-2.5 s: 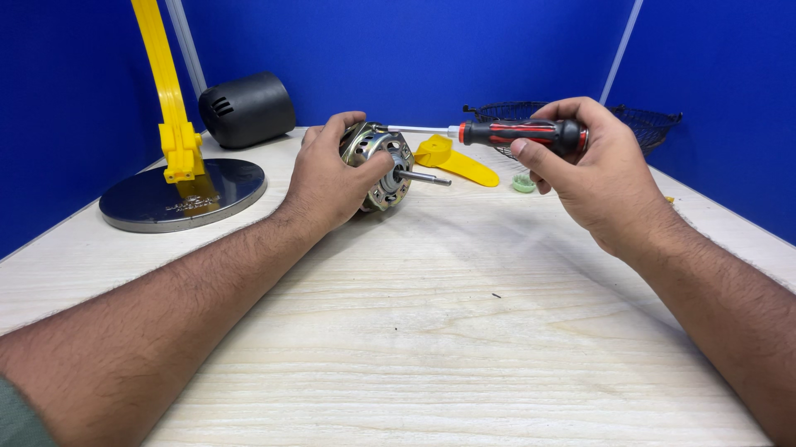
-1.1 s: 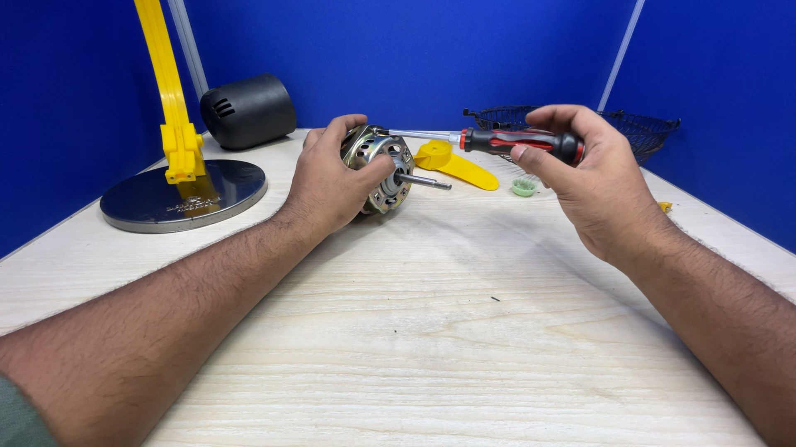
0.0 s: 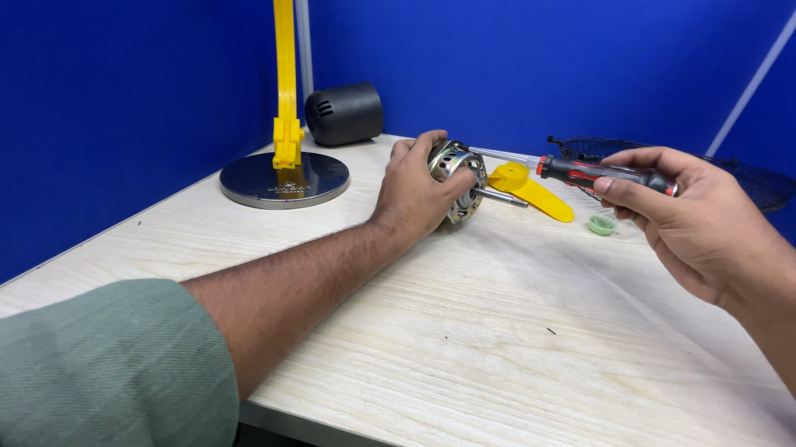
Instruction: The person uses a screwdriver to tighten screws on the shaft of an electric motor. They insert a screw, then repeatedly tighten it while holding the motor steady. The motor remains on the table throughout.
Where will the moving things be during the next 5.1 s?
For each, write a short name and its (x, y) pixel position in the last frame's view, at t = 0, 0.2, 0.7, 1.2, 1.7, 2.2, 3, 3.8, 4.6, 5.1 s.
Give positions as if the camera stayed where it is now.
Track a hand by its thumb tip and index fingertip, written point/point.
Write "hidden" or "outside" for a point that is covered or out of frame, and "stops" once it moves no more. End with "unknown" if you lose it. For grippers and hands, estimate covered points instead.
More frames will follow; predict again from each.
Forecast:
red and black screwdriver: (567, 170) (561, 171) (568, 179) (571, 185) (575, 186) (576, 187) (574, 190) (586, 190) (598, 190) (595, 190)
metal electric motor with shaft: (455, 181) (453, 181) (457, 185) (456, 187) (458, 188) (460, 187) (459, 187) (469, 191) stops
left hand: (467, 176)/(438, 138) (466, 177)/(436, 138) (465, 182)/(440, 143) (472, 181)/(435, 142) (475, 183)/(437, 148) (477, 184)/(431, 145) (477, 185)/(432, 149) (483, 182)/(448, 153) (488, 190)/(449, 154) (487, 192)/(451, 152)
right hand: (604, 183)/(606, 169) (606, 179)/(596, 174) (612, 177)/(607, 172) (622, 190)/(624, 180) (631, 184)/(628, 180) (613, 198)/(610, 188) (627, 186)/(614, 188) (639, 193)/(625, 190) (642, 199)/(639, 181) (679, 171)/(625, 192)

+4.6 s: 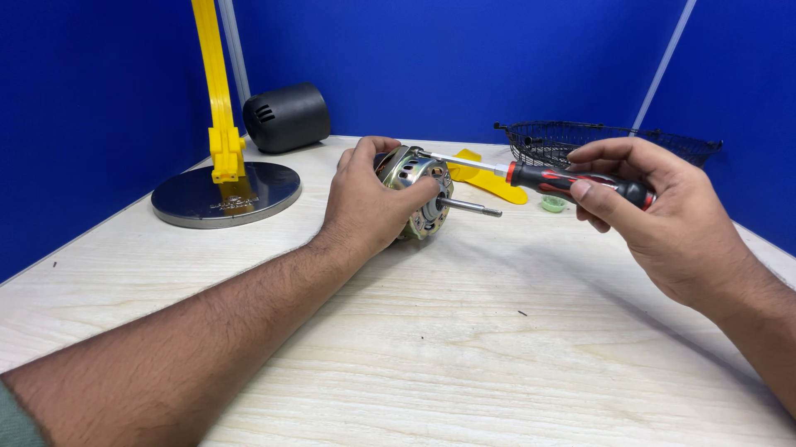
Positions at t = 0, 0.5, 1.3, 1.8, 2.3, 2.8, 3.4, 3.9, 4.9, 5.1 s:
red and black screwdriver: (537, 179) (535, 180) (536, 179) (535, 179) (534, 181) (529, 178) (548, 184) stops
left hand: (432, 188)/(390, 152) (432, 190)/(392, 150) (428, 188)/(389, 146) (426, 188)/(388, 148) (426, 190)/(389, 151) (424, 192)/(388, 149) (441, 196)/(403, 154) stops
right hand: (578, 186)/(575, 167) (609, 156)/(563, 179) (589, 172)/(565, 181) (581, 166)/(553, 169) (588, 159)/(548, 169) (557, 194)/(552, 174) (593, 184)/(580, 180) (593, 188)/(575, 188) (590, 195)/(584, 180) (580, 205)/(582, 184)

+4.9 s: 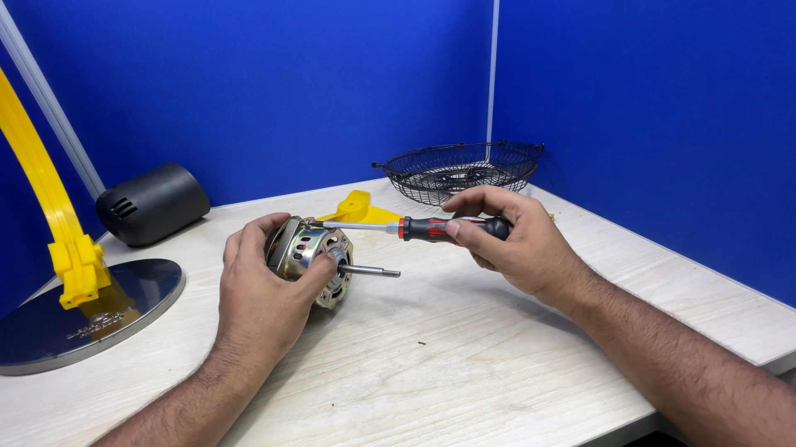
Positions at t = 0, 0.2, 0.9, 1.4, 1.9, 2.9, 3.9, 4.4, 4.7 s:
right hand: (451, 228)/(446, 213) (446, 238)/(445, 217) (473, 192)/(441, 207) (441, 234)/(441, 210) (465, 215)/(447, 207) (443, 203)/(429, 210) (456, 196)/(427, 221) (436, 238)/(439, 221) (447, 224)/(440, 211)

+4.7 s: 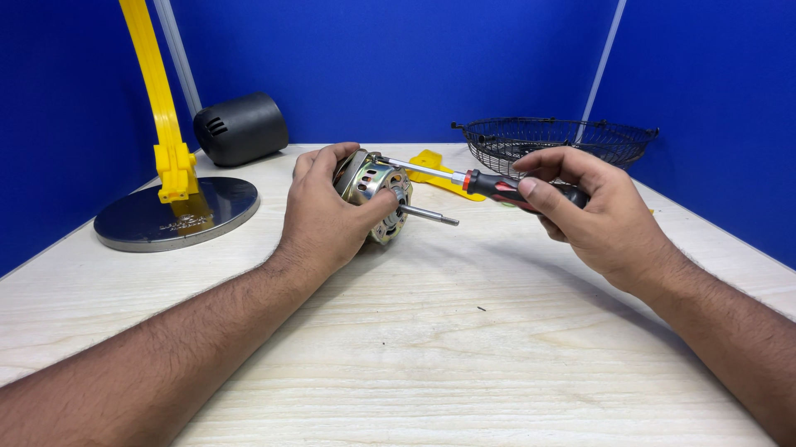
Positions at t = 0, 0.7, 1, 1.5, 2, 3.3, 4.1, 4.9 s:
red and black screwdriver: (489, 186) (487, 181) (481, 178) (481, 179) (485, 180) (485, 176) (480, 175) (484, 169)
right hand: (529, 186)/(521, 174) (522, 189)/(524, 168) (510, 200)/(520, 166) (517, 197)/(520, 157) (532, 175)/(524, 165) (520, 192)/(530, 164) (522, 185)/(529, 156) (538, 161)/(525, 151)

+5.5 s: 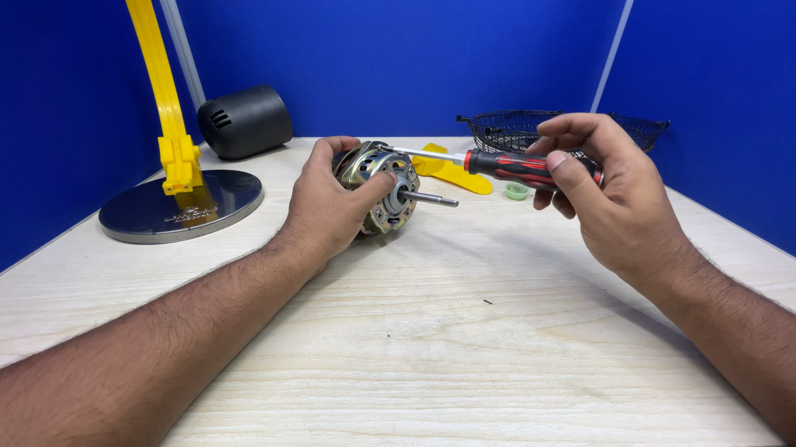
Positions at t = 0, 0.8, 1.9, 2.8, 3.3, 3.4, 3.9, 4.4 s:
right hand: (557, 158)/(546, 136) (520, 195)/(532, 166) (539, 182)/(539, 168) (527, 183)/(539, 172) (529, 190)/(537, 178) (526, 186)/(534, 180) (532, 180)/(539, 165) (525, 185)/(533, 167)

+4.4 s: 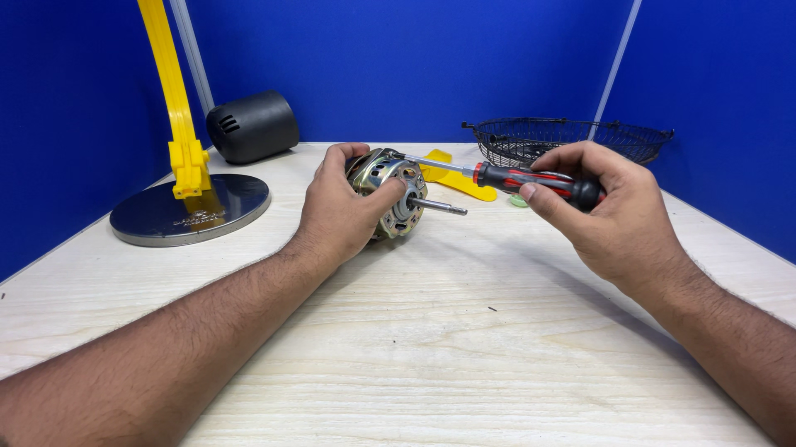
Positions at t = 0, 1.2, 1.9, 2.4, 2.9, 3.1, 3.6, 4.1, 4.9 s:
red and black screwdriver: (501, 178) (501, 180) (496, 176) (496, 170) (496, 170) (494, 168) (493, 169) (490, 164) (453, 138)
left hand: (400, 186)/(363, 153) (401, 187)/(362, 154) (399, 184)/(359, 155) (398, 183)/(358, 154) (398, 183)/(356, 155) (397, 182)/(355, 155) (396, 182)/(354, 155) (394, 184)/(351, 154) (375, 173)/(329, 151)
right hand: (530, 194)/(537, 176) (566, 160)/(536, 172) (576, 142)/(537, 179) (542, 174)/(547, 172) (548, 174)/(553, 163) (540, 182)/(546, 163) (534, 186)/(533, 166) (533, 178)/(529, 155) (471, 155)/(461, 120)

